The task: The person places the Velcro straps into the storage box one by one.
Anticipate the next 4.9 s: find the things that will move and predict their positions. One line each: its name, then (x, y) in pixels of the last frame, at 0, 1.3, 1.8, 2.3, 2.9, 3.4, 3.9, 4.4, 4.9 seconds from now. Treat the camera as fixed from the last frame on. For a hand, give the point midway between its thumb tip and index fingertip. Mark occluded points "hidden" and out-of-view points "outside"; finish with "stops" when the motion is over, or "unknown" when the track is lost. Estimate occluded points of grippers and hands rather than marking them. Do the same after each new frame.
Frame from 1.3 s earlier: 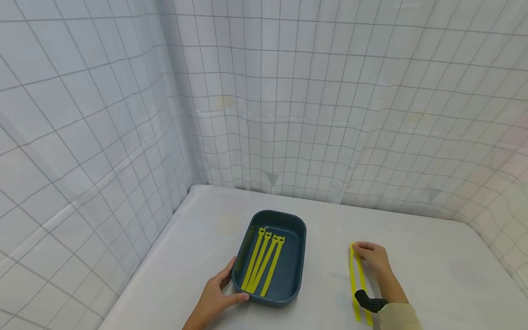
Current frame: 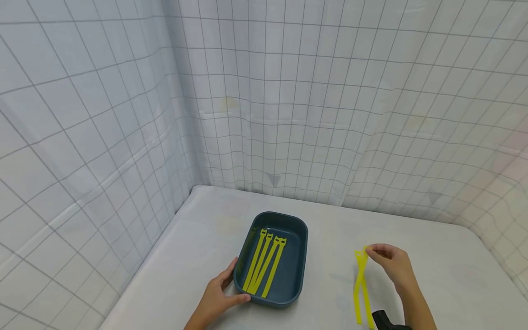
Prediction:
yellow Velcro strap: (358, 283) (365, 285) (367, 287) (370, 289) (378, 284) (363, 264) (334, 247) (300, 255) (286, 263)
right hand: (359, 249) (368, 249) (370, 255) (374, 259) (381, 258) (369, 241) (343, 226) (305, 230) (290, 239)

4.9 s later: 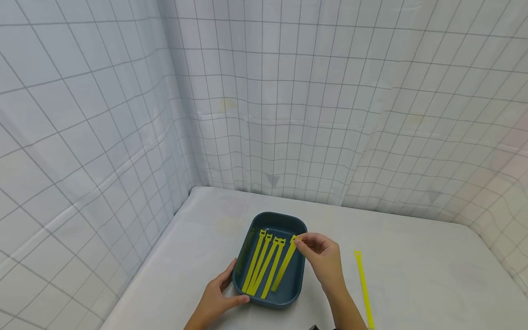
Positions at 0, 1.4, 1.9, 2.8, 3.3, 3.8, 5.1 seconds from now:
right hand: (288, 239) (282, 234) (282, 234) (285, 234) (286, 234) (286, 234) (319, 238)

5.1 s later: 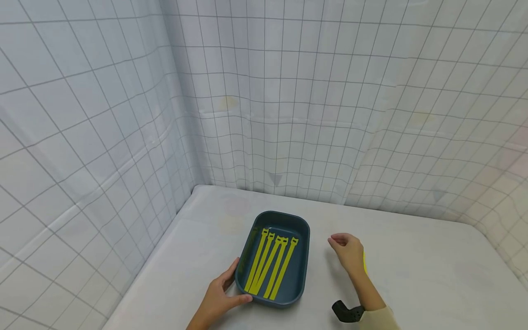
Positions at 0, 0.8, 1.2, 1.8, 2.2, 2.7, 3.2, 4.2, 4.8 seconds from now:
yellow Velcro strap: (365, 266) (365, 266) (365, 266) (371, 285) (369, 285) (371, 285) (371, 284) (360, 263) (362, 239)
right hand: (321, 238) (347, 239) (354, 241) (354, 250) (354, 251) (354, 253) (359, 248) (356, 231) (353, 220)

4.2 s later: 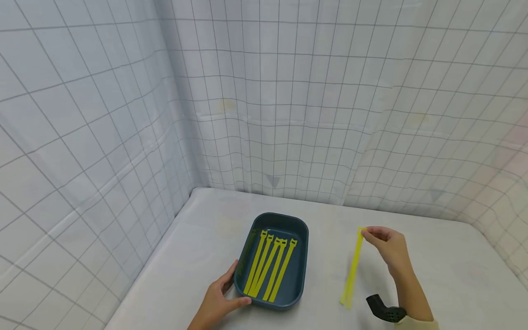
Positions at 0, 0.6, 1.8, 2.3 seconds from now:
yellow Velcro strap: (353, 268) (347, 252) (311, 243) hidden
right hand: (354, 231) (351, 221) (321, 215) unknown

